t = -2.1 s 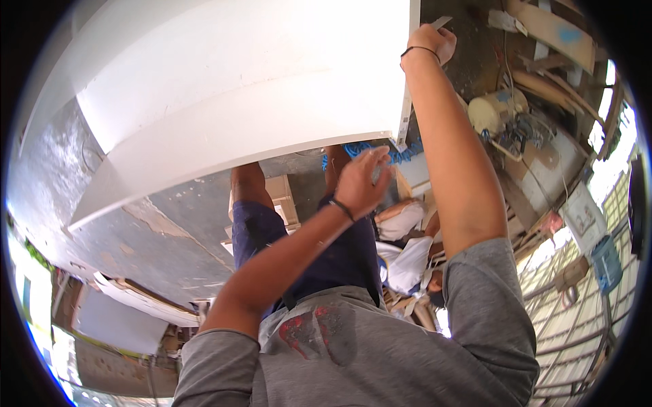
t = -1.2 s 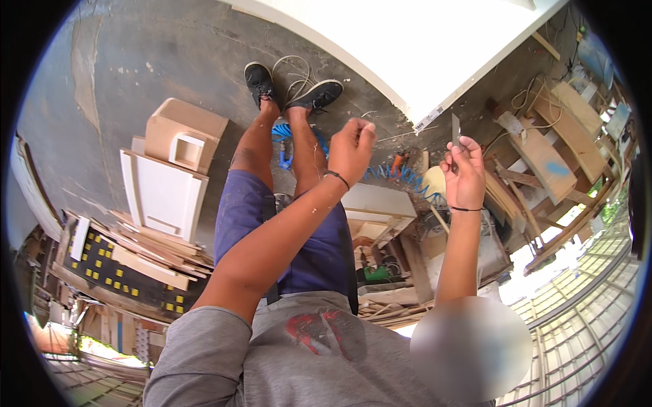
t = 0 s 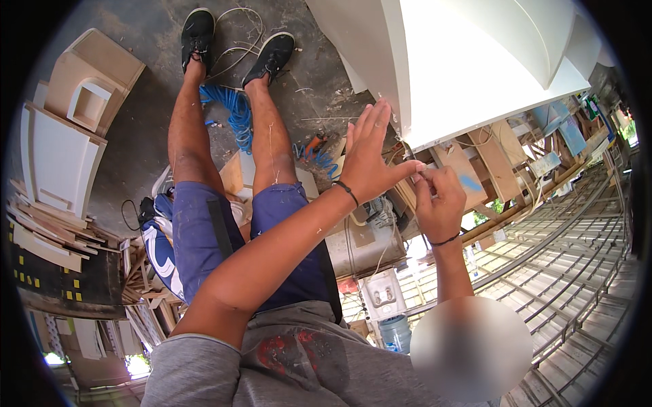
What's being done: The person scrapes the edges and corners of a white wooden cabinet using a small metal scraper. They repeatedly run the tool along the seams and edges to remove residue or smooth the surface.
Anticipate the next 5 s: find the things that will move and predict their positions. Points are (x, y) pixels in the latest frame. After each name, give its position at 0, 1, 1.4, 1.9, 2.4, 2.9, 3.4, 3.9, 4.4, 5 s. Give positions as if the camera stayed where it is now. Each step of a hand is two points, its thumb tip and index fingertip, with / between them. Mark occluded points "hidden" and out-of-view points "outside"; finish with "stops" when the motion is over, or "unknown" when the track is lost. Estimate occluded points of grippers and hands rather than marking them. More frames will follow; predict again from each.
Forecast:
right hand: (422, 178)/(421, 174) (420, 177)/(421, 177) (420, 175)/(420, 174) (422, 173)/(421, 171) (423, 173)/(423, 170) (426, 182)/(426, 181) (423, 183)/(423, 180) (420, 176)/(421, 176) (418, 171)/(420, 172) (411, 161)/(413, 161)

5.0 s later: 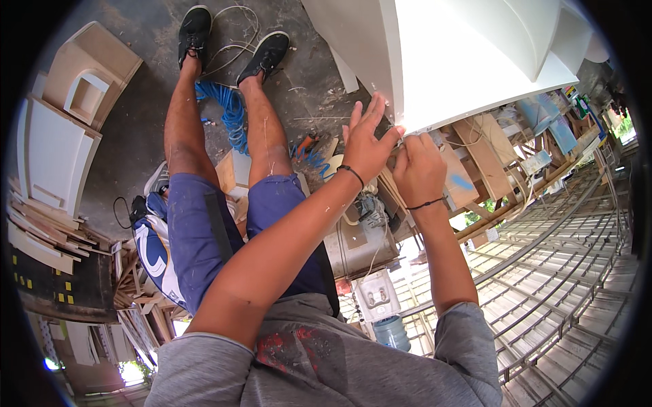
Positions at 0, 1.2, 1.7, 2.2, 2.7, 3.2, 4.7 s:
small flat metal scraper blade: hidden (409, 178) (403, 183) (380, 202) (396, 179) hidden hidden
left hand: (404, 133)/(377, 98) (405, 151)/(393, 129) (400, 131)/(384, 134) (408, 132)/(424, 123) (384, 136)/(388, 122) unknown
right hand: (405, 148)/(406, 149) (405, 191)/(413, 189) (393, 197)/(398, 193) (376, 206)/(378, 200) (385, 191)/(388, 177) (499, 105)/(501, 93) (504, 93)/(503, 88)

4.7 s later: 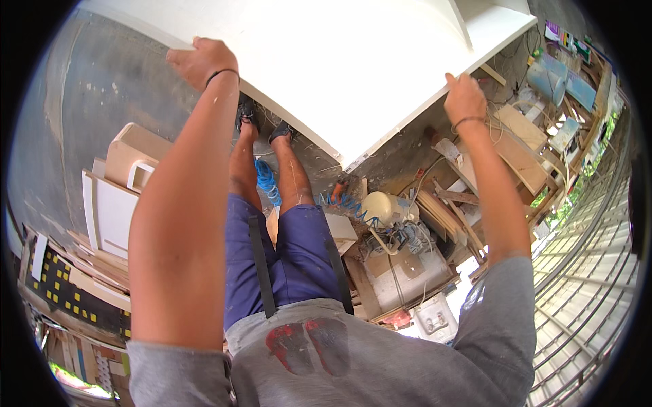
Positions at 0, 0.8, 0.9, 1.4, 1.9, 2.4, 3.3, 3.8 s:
left hand: (196, 41)/(170, 56) (193, 41)/(170, 54) (194, 40)/(171, 53) (197, 37)/(174, 49) (197, 38)/(175, 51) (198, 38)/(179, 49) stops
right hand: (446, 85)/(446, 80) (389, 123)/(398, 132) (371, 143)/(378, 150) (417, 107)/(422, 107) (420, 104)/(426, 109) (413, 119)/(412, 112) (338, 191)/(344, 191) (342, 193)/(341, 191)

